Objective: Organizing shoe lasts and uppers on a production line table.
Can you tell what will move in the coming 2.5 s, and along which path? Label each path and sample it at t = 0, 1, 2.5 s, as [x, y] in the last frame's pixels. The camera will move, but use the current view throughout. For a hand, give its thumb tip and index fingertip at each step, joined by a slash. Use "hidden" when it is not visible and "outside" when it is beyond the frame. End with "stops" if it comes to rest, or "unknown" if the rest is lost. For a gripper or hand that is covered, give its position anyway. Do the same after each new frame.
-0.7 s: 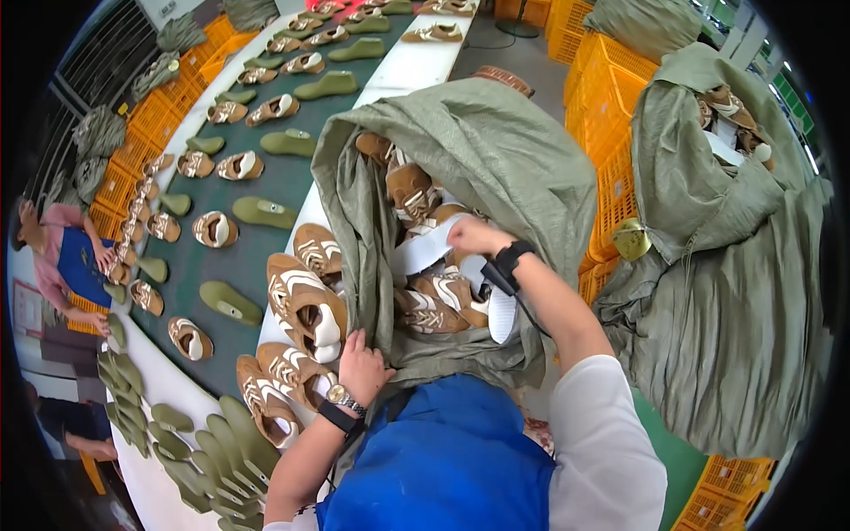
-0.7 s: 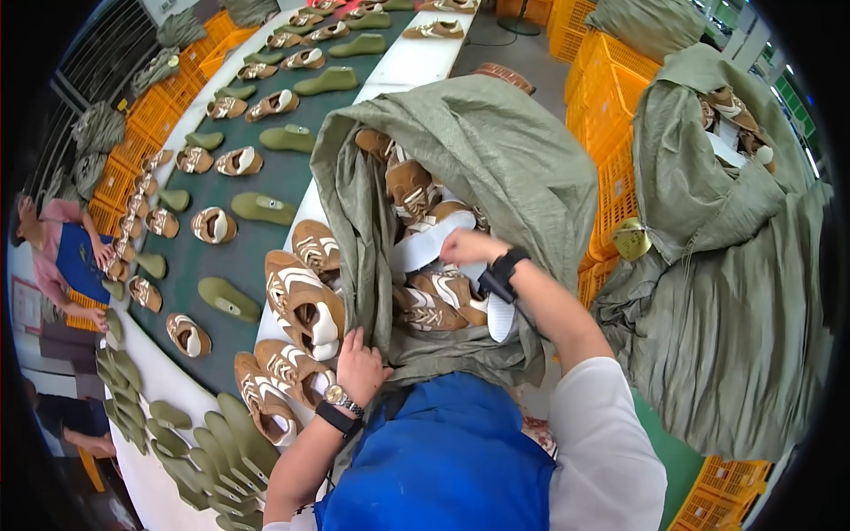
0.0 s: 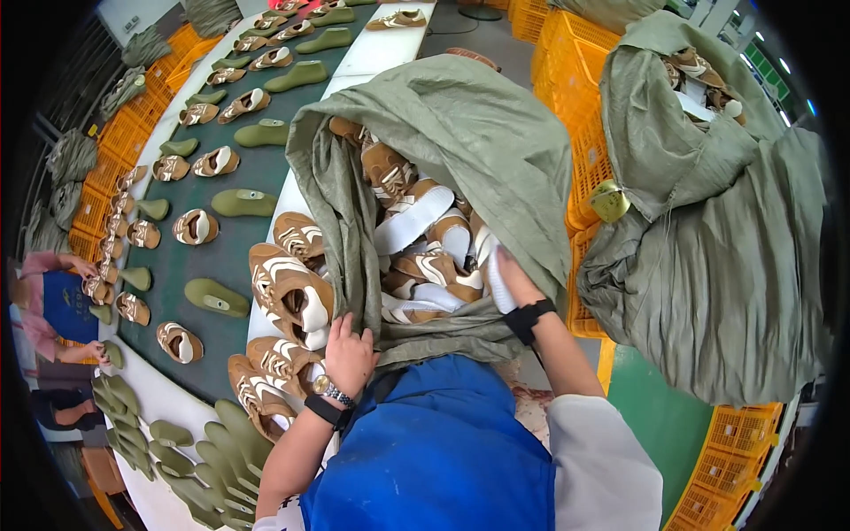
brown sneaker upper with white underside: [498, 279] [488, 244] [483, 264]
brown sneaker upper with white stripes: [418, 309] [418, 309] [370, 300]
left hand: [369, 359]/[358, 337] [375, 354]/[368, 330] [362, 321]/[366, 304]
right hand: [476, 251]/[480, 241] [500, 246]/[508, 225] [402, 324]/[396, 293]

